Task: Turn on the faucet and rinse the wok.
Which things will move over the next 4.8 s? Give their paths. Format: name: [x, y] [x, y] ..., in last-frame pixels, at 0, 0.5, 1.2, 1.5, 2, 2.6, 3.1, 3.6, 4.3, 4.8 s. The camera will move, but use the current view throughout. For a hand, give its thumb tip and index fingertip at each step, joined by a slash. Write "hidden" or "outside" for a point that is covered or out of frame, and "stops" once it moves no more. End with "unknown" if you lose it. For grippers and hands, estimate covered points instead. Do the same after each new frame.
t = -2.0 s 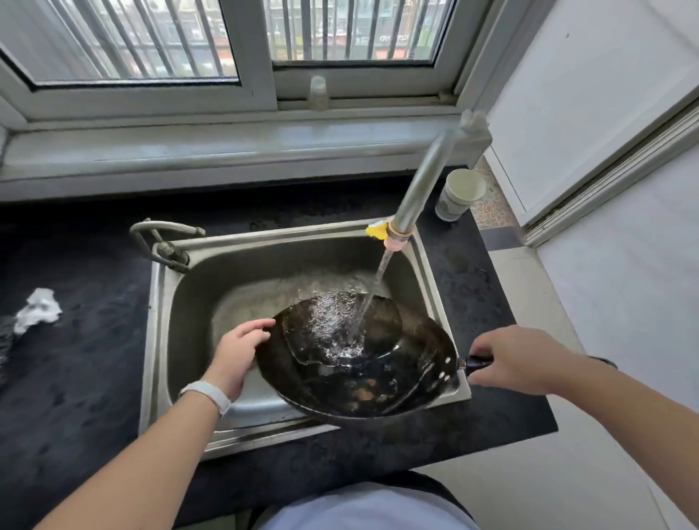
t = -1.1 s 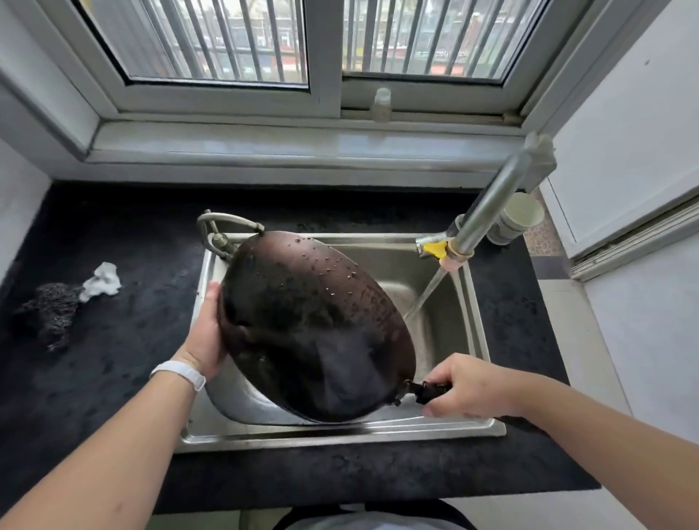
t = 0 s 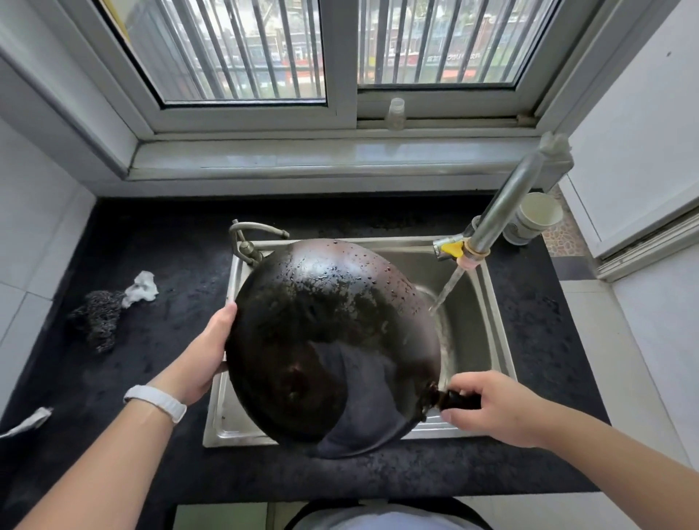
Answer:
dark wok with black handle: [333, 348] [325, 369] [335, 385] [350, 392] [382, 394] [421, 393] [408, 367] [406, 348] [414, 332] [420, 333]
left hand: [234, 301]/[261, 311] [242, 340]/[239, 314] [272, 331]/[288, 349] [289, 331]/[306, 354] [331, 330]/[335, 362] [367, 320]/[371, 344] [353, 311]/[358, 330] [346, 316]/[350, 325] [346, 319]/[345, 293] [343, 298]/[352, 281]
right hand: [441, 415]/[456, 415] [435, 420]/[452, 418] [442, 396]/[450, 389] [457, 405]/[469, 404] [489, 417]/[507, 425] [537, 431]/[554, 438] [525, 412]/[541, 417] [510, 405]/[525, 413] [514, 387]/[531, 398] [518, 379]/[537, 392]

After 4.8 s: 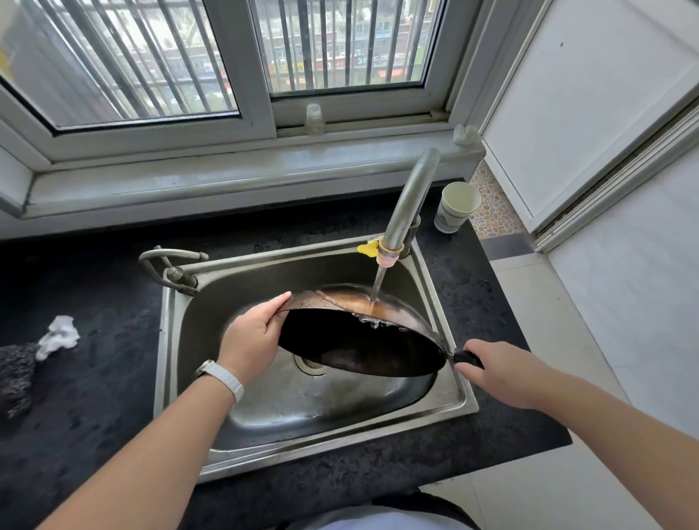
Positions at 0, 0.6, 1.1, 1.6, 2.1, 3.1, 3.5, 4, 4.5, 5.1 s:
dark wok with black handle: [360, 334] [370, 330] [366, 341] [305, 369] [262, 371] [257, 424] [262, 429] [265, 432] [278, 423] [299, 419]
left hand: [280, 311]/[288, 292] [305, 309]/[315, 280] [293, 342]/[320, 302] [248, 351]/[268, 324] [192, 322]/[201, 306] [153, 408]/[170, 374] [153, 414]/[167, 385] [150, 434]/[153, 407] [282, 303]/[275, 279] [370, 262]/[377, 256]
right hand: [457, 363]/[474, 371] [464, 374]/[476, 379] [458, 377]/[471, 381] [403, 377]/[421, 380] [378, 372]/[404, 379] [402, 454]/[393, 445] [411, 452]/[404, 446] [402, 431]/[411, 428] [405, 427]/[411, 421] [407, 422]/[417, 415]

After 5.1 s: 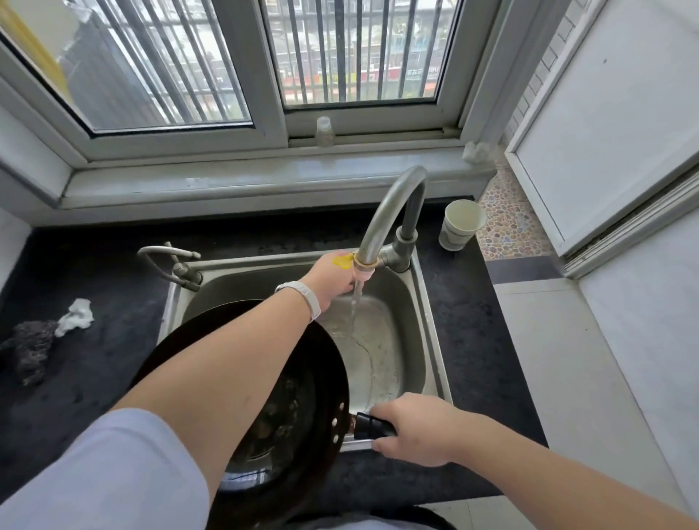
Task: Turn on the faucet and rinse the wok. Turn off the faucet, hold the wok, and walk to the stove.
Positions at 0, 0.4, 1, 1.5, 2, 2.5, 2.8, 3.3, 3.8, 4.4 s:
dark wok with black handle: [268, 421] [269, 419] [245, 409] [276, 389] [251, 405] [210, 449] [155, 517] outside outside hidden
left hand: [359, 273]/[365, 268] [384, 268]/[384, 265] [326, 361]/[332, 342] [253, 473]/[241, 430] [201, 504]/[151, 478] outside/[142, 513] outside outside outside unknown
right hand: [374, 439]/[387, 433] [374, 441]/[382, 432] [379, 448]/[396, 446] [397, 433]/[411, 436] [384, 456]/[399, 462] [364, 511]/[370, 508] outside/[332, 529] outside outside outside

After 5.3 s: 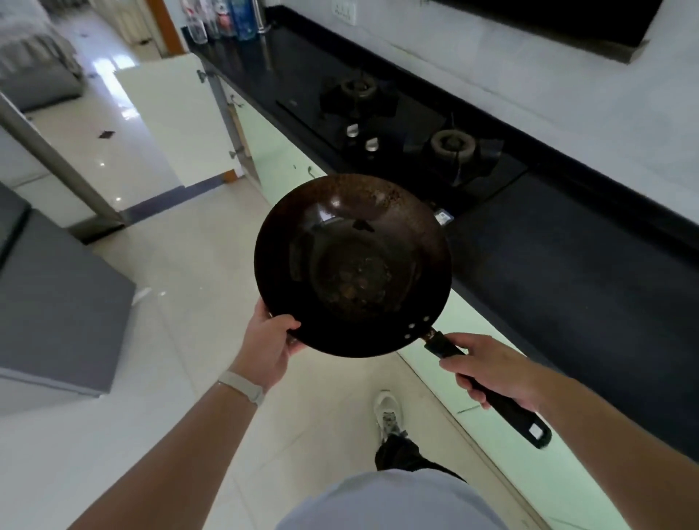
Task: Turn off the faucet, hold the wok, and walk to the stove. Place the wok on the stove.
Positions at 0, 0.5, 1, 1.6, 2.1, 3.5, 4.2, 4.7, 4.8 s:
dark wok with black handle: [353, 266] [321, 170] [246, 144] [177, 90] [190, 57] [234, 13] [277, 21] [297, 26] [300, 26]
left hand: [297, 328]/[288, 286] [284, 230]/[267, 202] [218, 196]/[204, 175] [148, 134]/[142, 116] [163, 90]/[156, 74] [208, 31]/[219, 20] [250, 31]/[263, 24] [274, 34]/[288, 31] [277, 34]/[292, 32]
right hand: [444, 367]/[432, 358] [406, 231]/[398, 231] [320, 186]/[313, 186] [239, 134]/[236, 134] [240, 97]/[241, 100] [232, 49]/[230, 47] [262, 54]/[261, 56] [272, 53]/[270, 56] [273, 53]/[271, 56]

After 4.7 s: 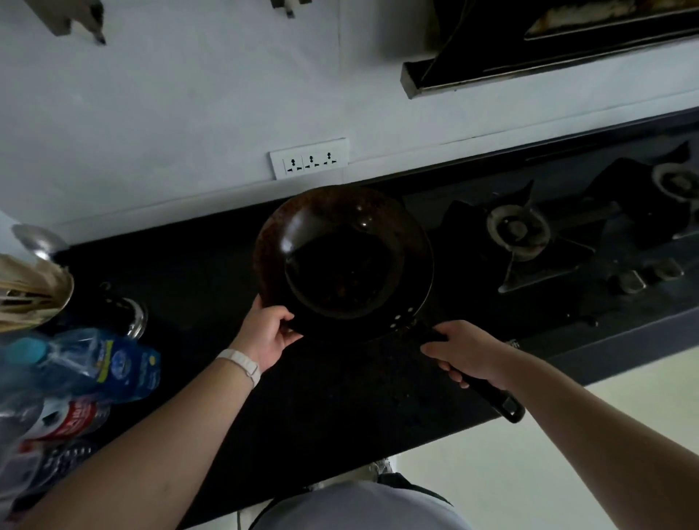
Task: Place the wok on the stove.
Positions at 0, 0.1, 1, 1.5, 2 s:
dark wok with black handle: [344, 263] [344, 258] [351, 258] [358, 261] [355, 264]
left hand: [291, 320]/[285, 284] [292, 312]/[288, 279] [291, 312]/[295, 293] [335, 400]/[343, 390] [280, 394]/[281, 371]
right hand: [423, 351]/[432, 359] [421, 347]/[429, 356] [395, 356]/[399, 332] [346, 368]/[361, 340] [316, 363]/[317, 328]

